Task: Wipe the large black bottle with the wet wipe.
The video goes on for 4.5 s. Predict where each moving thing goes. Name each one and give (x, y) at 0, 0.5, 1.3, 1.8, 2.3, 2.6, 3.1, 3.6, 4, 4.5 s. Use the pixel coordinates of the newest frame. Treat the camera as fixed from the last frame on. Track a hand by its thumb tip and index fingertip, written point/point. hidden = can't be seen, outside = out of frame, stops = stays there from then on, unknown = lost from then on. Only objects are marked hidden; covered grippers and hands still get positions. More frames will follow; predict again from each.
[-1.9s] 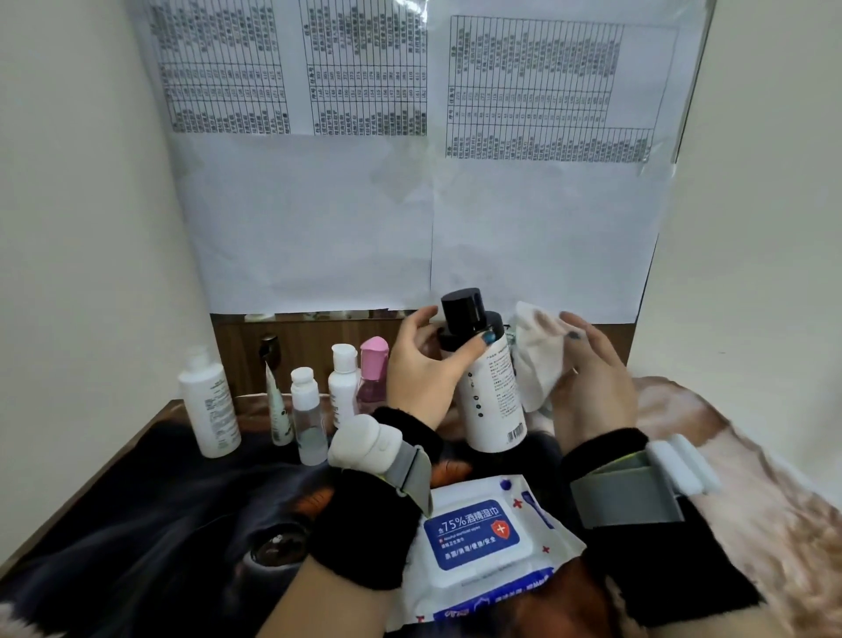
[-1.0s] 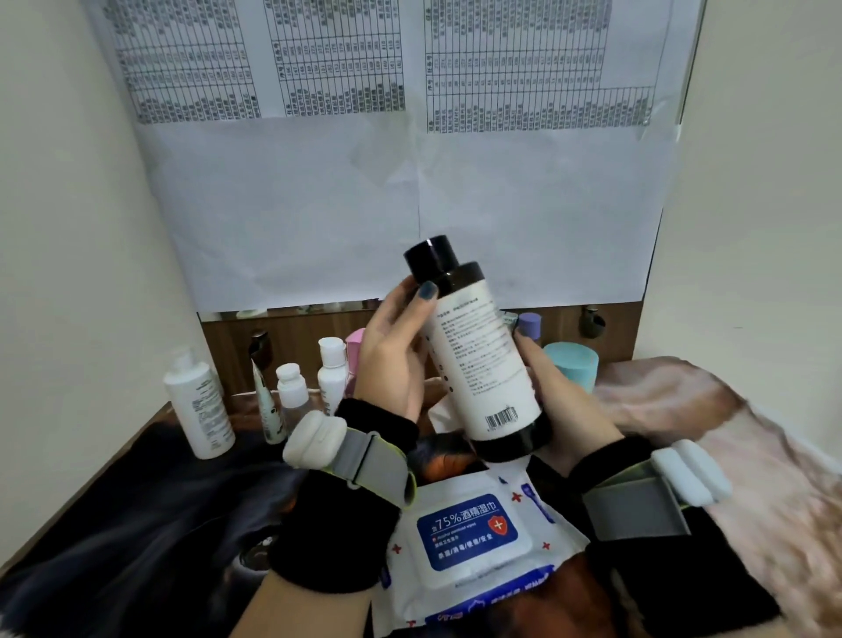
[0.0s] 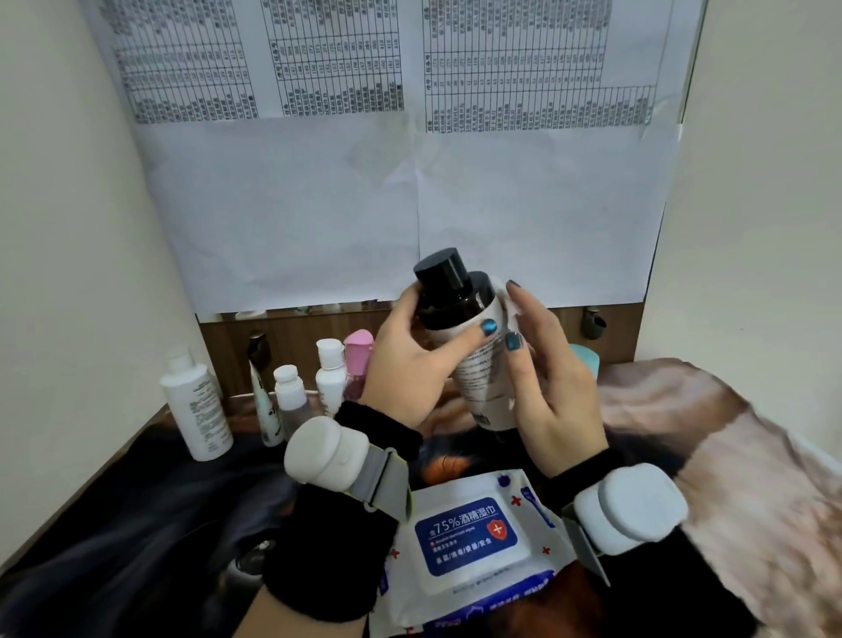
large black bottle with white label: (472, 342) (472, 319) (478, 318) (479, 318) (479, 324) (468, 313) (471, 317) (451, 304) (456, 312) (477, 328)
white wet wipe: (508, 329) (517, 410) (519, 383) (527, 393) (539, 388) (506, 405) (518, 380) (498, 393) (488, 383) (489, 416)
left hand: (485, 323)/(461, 281) (461, 299)/(429, 265) (500, 327)/(460, 263) (491, 315)/(445, 268) (484, 313)/(443, 271) (466, 302)/(425, 269) (496, 318)/(450, 265) (473, 308)/(423, 267) (479, 317)/(428, 257) (479, 303)/(438, 266)
right hand: (511, 337)/(511, 284) (532, 343)/(511, 336) (526, 343)/(499, 342) (535, 335)/(510, 330) (551, 347)/(515, 332) (527, 347)/(489, 337) (515, 339)/(494, 346) (513, 356)/(470, 345) (494, 358)/(462, 360) (535, 357)/(486, 355)

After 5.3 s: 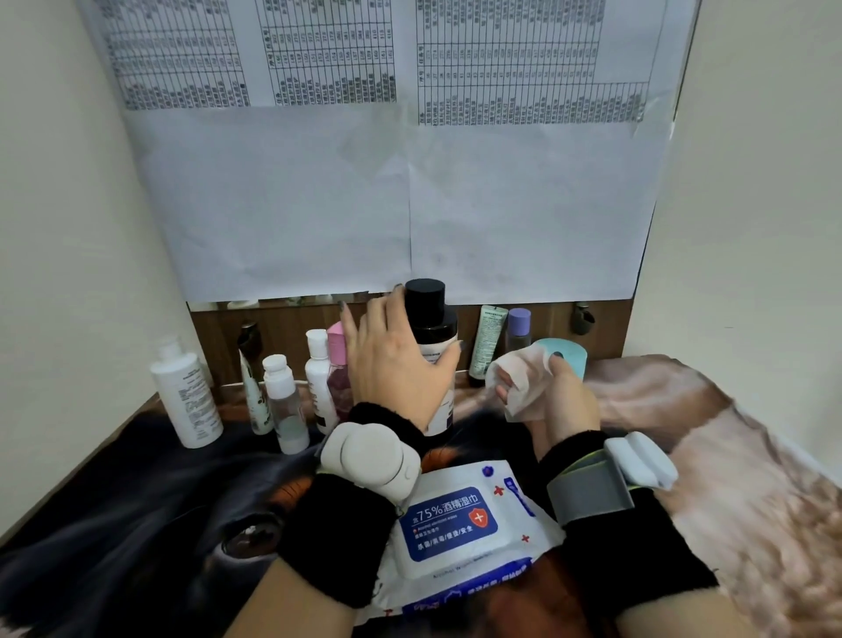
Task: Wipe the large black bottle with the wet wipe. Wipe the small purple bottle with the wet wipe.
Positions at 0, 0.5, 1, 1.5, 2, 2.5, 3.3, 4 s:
white wet wipe: (520, 379) (536, 367) (556, 366) (555, 364) (520, 334) (514, 343) (524, 351) (521, 375)
small purple-capped bottle: (518, 334) (518, 334) (518, 334) (533, 330) (517, 369) (507, 369) stops
left hand: (455, 337)/(403, 289) (468, 314)/(455, 264) (517, 321)/(520, 295) (516, 334)/(524, 318) (517, 360)/(502, 320) (511, 360)/(487, 313) (519, 361)/(510, 339) (504, 360)/(493, 335)
right hand: (536, 365)/(519, 366) (551, 346)/(535, 340) (590, 354)/(578, 334) (582, 352)/(573, 334) (546, 341)/(512, 336) (543, 335)/(521, 325) (554, 340)/(530, 335) (550, 345)/(529, 334)

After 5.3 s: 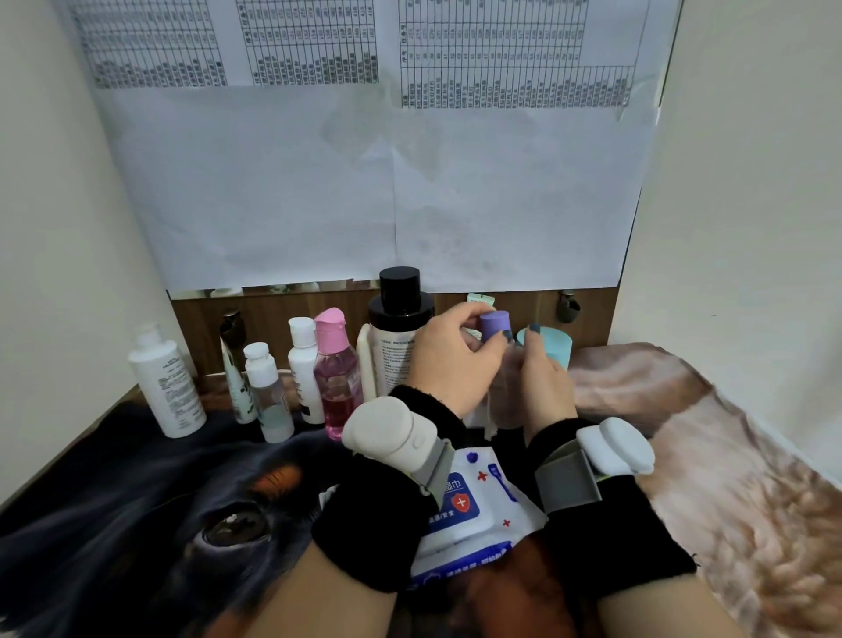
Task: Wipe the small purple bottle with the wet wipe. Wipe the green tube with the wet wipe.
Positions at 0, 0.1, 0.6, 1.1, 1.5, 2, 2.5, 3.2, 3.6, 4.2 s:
white wet wipe: (497, 408) (490, 415) (506, 381) (506, 333) (491, 416) (498, 410) (507, 393) (513, 380) (531, 363) (531, 360)
small purple-capped bottle: (500, 353) (494, 341) (495, 332) (484, 320) (507, 348) (504, 344) (383, 394) (380, 397) stops
left hand: (502, 333)/(498, 309) (492, 321)/(488, 301) (507, 319)/(484, 303) (495, 308)/(488, 286) (504, 319)/(514, 292) (500, 327)/(508, 296) (392, 364)/(391, 334) (442, 329)/(444, 316) (511, 316)/(506, 289) (486, 311)/(479, 301)
right hand: (544, 326)/(513, 347) (526, 329)/(500, 362) (515, 346)/(503, 358) (534, 309)/(506, 299) (507, 335)/(489, 349) (521, 340)/(517, 377) (540, 342)/(517, 368) (547, 338)/(530, 346) (568, 340)/(560, 327) (559, 344)/(550, 329)

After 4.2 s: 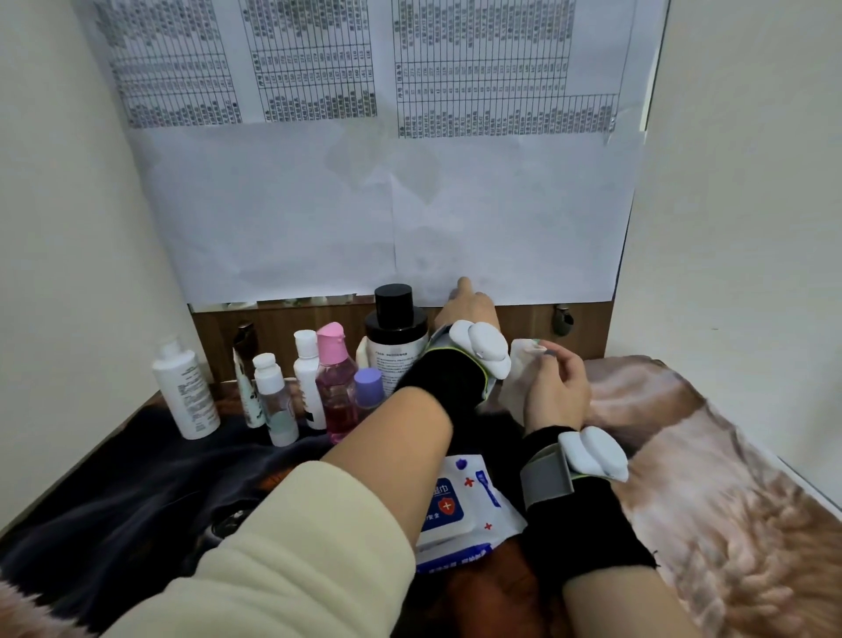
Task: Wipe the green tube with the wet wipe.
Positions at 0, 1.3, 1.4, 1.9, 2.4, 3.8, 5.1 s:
white wet wipe: (521, 372) (485, 358) (489, 361) (512, 375) (489, 386) (500, 387) (492, 389)
green tube: hidden (488, 388) (486, 377) (490, 366) (471, 351) (475, 349) (458, 338)
left hand: (480, 325)/(474, 315) (466, 365)/(470, 367) (462, 360)/(466, 362) (456, 357)/(460, 359) (451, 347)/(455, 347) (483, 350)/(464, 329) (440, 336)/(425, 304)
right hand: (548, 358)/(539, 343) (509, 317)/(474, 348) (501, 327)/(490, 380) (516, 347)/(504, 350) (506, 341)/(485, 339) (477, 366)/(477, 340) (504, 367)/(496, 339)

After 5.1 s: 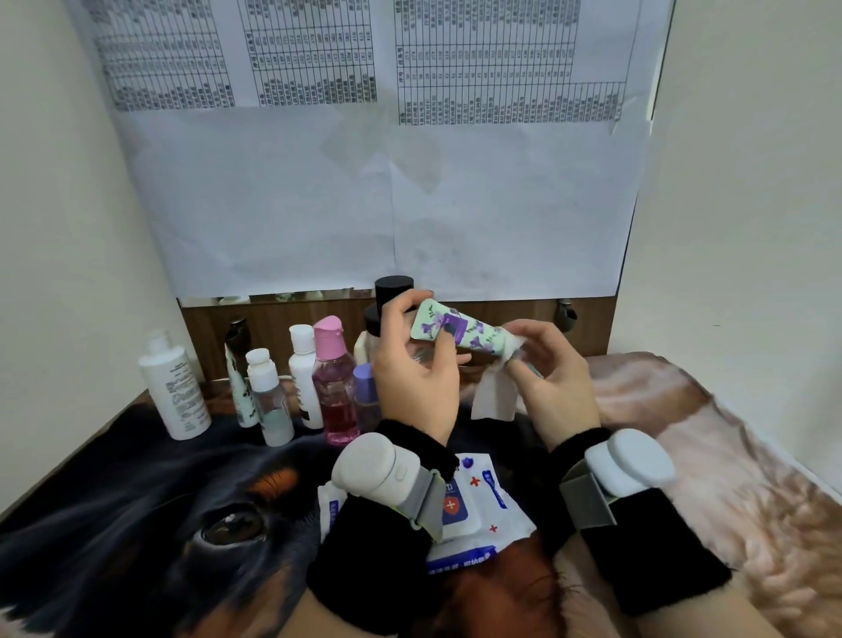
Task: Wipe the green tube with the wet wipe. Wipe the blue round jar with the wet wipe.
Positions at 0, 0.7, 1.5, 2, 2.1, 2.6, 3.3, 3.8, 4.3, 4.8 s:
white wet wipe: (497, 384) (521, 394) (561, 355) (569, 333) (569, 343) (518, 340) (527, 337) (571, 321) (505, 331) (516, 319)
green tube: (463, 330) (476, 340) (465, 343) hidden hidden hidden hidden (514, 434) (513, 452) (513, 452)
blue round jar: (546, 358) (546, 358) (546, 358) (546, 358) (546, 358) (556, 344) (524, 344) (563, 323) (519, 351) (528, 346)
left hand: (444, 328)/(429, 294) (463, 334)/(463, 297) (466, 362)/(479, 344) (486, 389)/(497, 383) (483, 384)/(495, 372) (475, 379)/(482, 375) (492, 368)/(488, 361) (550, 440)/(537, 438) (501, 396)/(475, 337) (535, 396)/(509, 358)
right hand: (509, 362)/(501, 332) (509, 358)/(498, 367) (585, 338)/(574, 327) (562, 349)/(571, 316) (547, 362)/(555, 330) (507, 368)/(506, 355) (501, 363)/(520, 332) (537, 326)/(559, 307) (481, 359)/(490, 328) (544, 314)/(508, 323)

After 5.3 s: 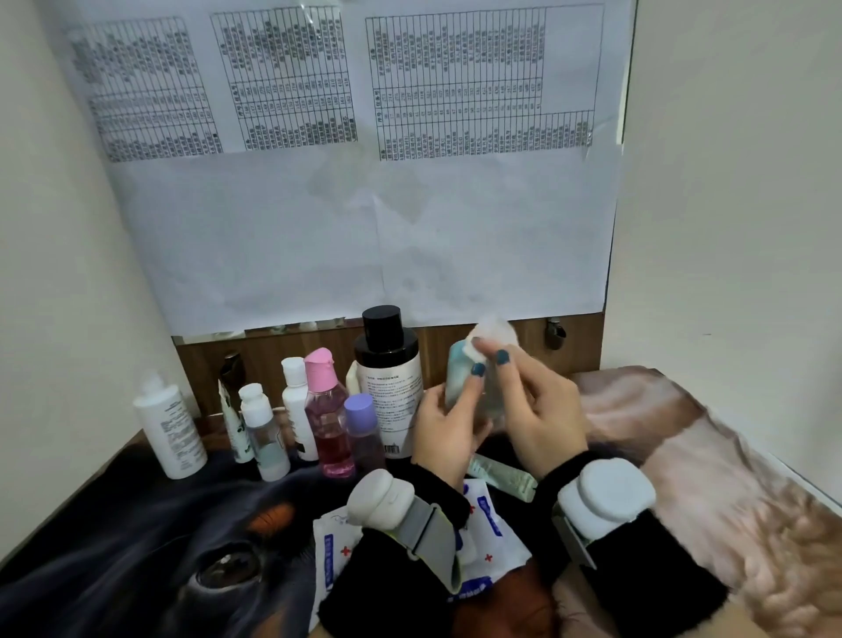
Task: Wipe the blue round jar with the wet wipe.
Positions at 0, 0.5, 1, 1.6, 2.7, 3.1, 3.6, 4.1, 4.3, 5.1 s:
white wet wipe: (491, 338) (502, 332) (494, 330) (486, 333) (493, 347) (475, 332) (491, 341) (514, 416) (529, 400) (520, 420)
blue round jar: (470, 376) (471, 356) (471, 371) (465, 376) (482, 396) (453, 384) (470, 379) (478, 374) stops
left hand: (476, 372)/(475, 383) (462, 363)/(470, 358) (469, 365)/(473, 364) (474, 369)/(470, 358) (498, 379)/(492, 376) (458, 365)/(471, 362) (474, 366)/(482, 365) (514, 387)/(462, 340) (517, 401)/(459, 348) (517, 396)/(461, 344)
right hand: (499, 356)/(476, 341) (502, 355)/(496, 325) (507, 351)/(483, 332) (501, 351)/(469, 338) (516, 349)/(480, 341) (478, 362)/(455, 338) (505, 347)/(473, 342) (502, 373)/(467, 386) (527, 357)/(496, 365) (510, 362)/(487, 380)

